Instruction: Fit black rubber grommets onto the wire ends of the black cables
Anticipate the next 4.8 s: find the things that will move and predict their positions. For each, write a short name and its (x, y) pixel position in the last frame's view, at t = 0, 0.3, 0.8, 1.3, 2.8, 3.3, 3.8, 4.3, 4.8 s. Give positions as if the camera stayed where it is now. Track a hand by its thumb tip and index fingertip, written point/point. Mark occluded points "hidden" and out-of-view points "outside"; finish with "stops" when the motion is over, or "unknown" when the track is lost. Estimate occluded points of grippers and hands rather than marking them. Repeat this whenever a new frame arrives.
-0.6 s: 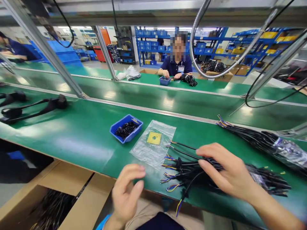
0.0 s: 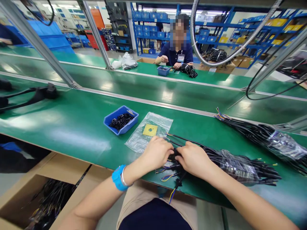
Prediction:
black rubber grommet: hidden hidden hidden hidden hidden hidden (126, 113) (148, 132) (156, 137)
left hand: (172, 151)/(173, 151) (176, 144)/(175, 147) (174, 149)/(175, 150) (175, 152)/(179, 147) (165, 149)/(168, 151) (123, 117)/(125, 118) (126, 111)/(126, 113) (147, 131)/(150, 130) (151, 133)/(151, 136)
right hand: (178, 154)/(181, 156) (182, 148)/(183, 149) (182, 149)/(183, 156) (183, 147)/(181, 148) (176, 153)/(171, 152) (175, 153)/(172, 150) (176, 152)/(172, 154) (178, 152)/(173, 152) (179, 151)/(174, 152)

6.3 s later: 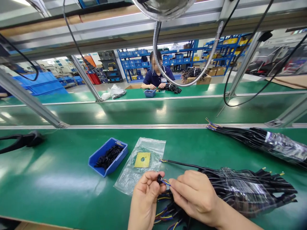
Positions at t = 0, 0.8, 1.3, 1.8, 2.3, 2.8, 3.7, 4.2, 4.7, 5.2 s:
black rubber grommet: (160, 180) (161, 180) (162, 179) (164, 178) (164, 178) (164, 178) hidden hidden (172, 182) (171, 182)
right hand: (174, 189)/(169, 186) (176, 184)/(166, 176) (174, 184)/(167, 181) (171, 181)/(166, 181) (171, 178)/(167, 181) (173, 181)/(176, 188) (176, 182)/(172, 181) (172, 183)/(167, 184) (178, 183)/(176, 186) (183, 182)/(178, 181)

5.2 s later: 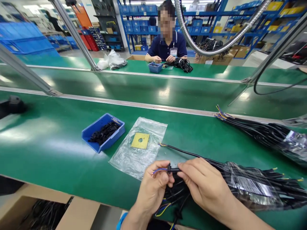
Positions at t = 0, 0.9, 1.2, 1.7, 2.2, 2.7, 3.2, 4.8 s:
black rubber grommet: (169, 169) (174, 173) (177, 175) (179, 173) (174, 169) (170, 175) (170, 180) hidden
left hand: (168, 172)/(167, 163) (178, 177)/(174, 173) (181, 182)/(175, 172) (185, 183)/(179, 169) (157, 165)/(158, 158) (159, 180)/(167, 175) (169, 206)/(171, 180) (112, 127)/(119, 127)
right hand: (183, 172)/(178, 170) (182, 174)/(182, 180) (185, 172)/(182, 180) (184, 171)/(185, 182) (180, 173)/(177, 173) (177, 175)/(173, 172) (186, 156)/(187, 152) (171, 171)/(168, 167)

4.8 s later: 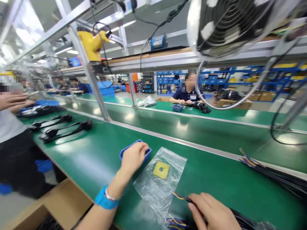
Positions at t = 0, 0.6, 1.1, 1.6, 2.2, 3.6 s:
black rubber grommet: hidden (143, 147) (155, 160) (165, 168) (177, 189) (178, 196)
left hand: (146, 150)/(149, 151) (143, 142)/(141, 142) (157, 159)/(155, 160) (163, 171)/(164, 174) (176, 187)/(171, 190) (177, 198)/(173, 194)
right hand: (193, 204)/(190, 201) (194, 206)/(191, 206) (195, 206)/(190, 205) (196, 207)/(192, 202) (202, 206)/(193, 193) (195, 213)/(186, 196)

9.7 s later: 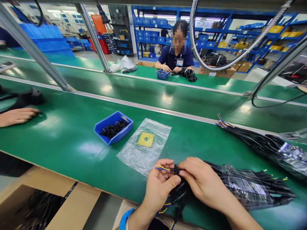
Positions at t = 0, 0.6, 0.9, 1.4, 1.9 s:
plastic-wrapped bundle of black cables: (229, 185) (229, 185) (229, 185) (229, 185) (225, 202)
black rubber grommet: (176, 170) (180, 171) (181, 172) (171, 174) (189, 157)
left hand: (179, 178)/(171, 163) (183, 177)/(177, 172) (186, 178)/(178, 173) (154, 177)/(157, 173) (155, 170)/(157, 159)
right hand: (182, 170)/(178, 173) (185, 170)/(183, 177) (186, 169)/(186, 179) (211, 204)/(202, 158) outside/(221, 172)

